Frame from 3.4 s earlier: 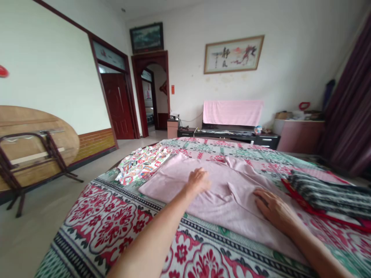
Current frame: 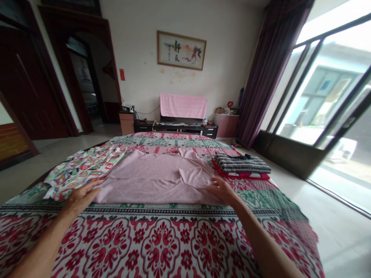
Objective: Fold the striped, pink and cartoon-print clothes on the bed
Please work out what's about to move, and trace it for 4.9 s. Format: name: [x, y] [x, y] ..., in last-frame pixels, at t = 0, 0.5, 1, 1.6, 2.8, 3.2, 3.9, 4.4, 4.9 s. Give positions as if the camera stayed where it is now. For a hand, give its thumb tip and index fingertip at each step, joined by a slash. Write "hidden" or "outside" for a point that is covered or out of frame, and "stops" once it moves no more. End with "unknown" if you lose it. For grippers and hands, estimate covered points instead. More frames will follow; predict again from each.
right hand: [209, 188]/[210, 180] [210, 187]/[210, 181] [209, 188]/[209, 183] [199, 183]/[195, 180] [200, 184]/[197, 182] [199, 184]/[197, 182] [200, 184]/[197, 182] [192, 175]/[185, 168] [190, 174]/[185, 169]

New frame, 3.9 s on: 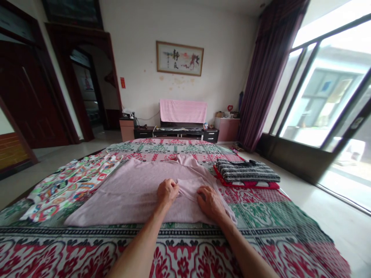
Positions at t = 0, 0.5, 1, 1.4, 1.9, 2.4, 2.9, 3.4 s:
left hand: [174, 185]/[175, 188] [178, 185]/[180, 187] [178, 186]/[180, 186] [178, 186]/[179, 180] [176, 187]/[180, 186] [177, 187]/[179, 188] stops
right hand: [200, 197]/[197, 194] [192, 186]/[184, 178] [190, 184]/[185, 178] [190, 184]/[185, 178] [191, 182]/[187, 180] [195, 184]/[192, 183] [204, 184]/[203, 179] [202, 183]/[199, 183]

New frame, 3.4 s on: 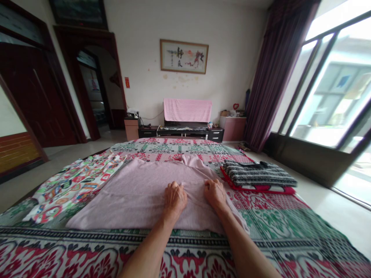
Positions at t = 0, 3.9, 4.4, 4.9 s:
pink T-shirt: [160, 193] [167, 199] stops
left hand: [183, 190]/[183, 191] [129, 171]/[133, 170] [132, 177]/[132, 176] [127, 171]/[128, 169]
right hand: [209, 186]/[206, 185] [207, 178]/[205, 178] [196, 173]/[201, 176] [203, 169]/[202, 172]

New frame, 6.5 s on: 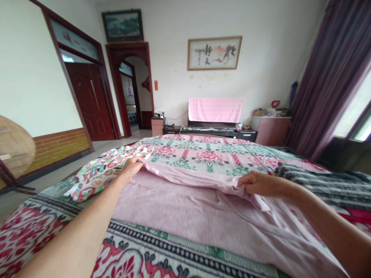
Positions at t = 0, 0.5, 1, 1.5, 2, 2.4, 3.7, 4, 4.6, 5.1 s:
right hand: [249, 190]/[241, 196] [252, 199]/[236, 204] [242, 196]/[238, 200] [254, 181]/[266, 194] [257, 175]/[259, 179] [255, 175]/[255, 169] [252, 188]/[244, 187] [264, 210]/[251, 204] [260, 201]/[248, 202] [266, 213]/[256, 214]

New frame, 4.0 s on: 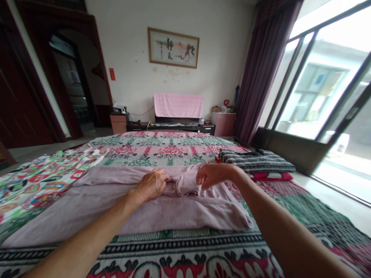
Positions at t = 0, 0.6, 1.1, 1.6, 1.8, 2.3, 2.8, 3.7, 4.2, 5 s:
left hand: [164, 181]/[168, 183] [163, 181]/[168, 183] [178, 190]/[185, 191] [174, 176]/[179, 174] [172, 182]/[180, 181] [184, 193]/[186, 187] [181, 185]/[182, 190] [177, 177]/[179, 179] [177, 177]/[177, 183] [181, 195]/[183, 183]
right hand: [206, 188]/[199, 185] [205, 181]/[197, 184] [208, 189]/[202, 192] [210, 170]/[204, 170] [214, 176]/[207, 176] [203, 195]/[204, 187] [206, 184]/[205, 187] [211, 171]/[205, 174] [210, 174]/[211, 180] [201, 175]/[201, 172]

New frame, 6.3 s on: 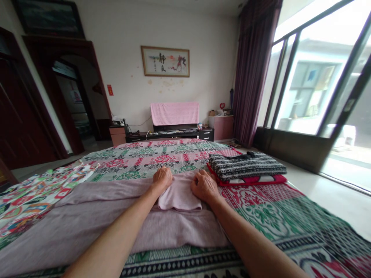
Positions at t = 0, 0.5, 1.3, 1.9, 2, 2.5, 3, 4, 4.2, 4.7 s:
pink T-shirt: [140, 213] [138, 216] [128, 215] [121, 218] [121, 218] [121, 218] [121, 218] [121, 218] [121, 218] [130, 212]
left hand: [169, 172]/[169, 175] [176, 186]/[175, 180] [142, 223]/[146, 202] [133, 226]/[138, 213] [134, 226]/[138, 214] [134, 226]/[136, 215] [132, 227]/[136, 215] [132, 228]/[136, 218] [115, 217]/[121, 208] [51, 226]/[44, 224]
right hand: [195, 182]/[195, 182] [195, 182]/[195, 182] [195, 181]/[196, 180] [195, 194]/[195, 188] [194, 197]/[196, 194] [196, 200]/[196, 198] [191, 202]/[187, 194] [183, 213]/[177, 214] [189, 206]/[181, 205] [144, 248]/[138, 239]

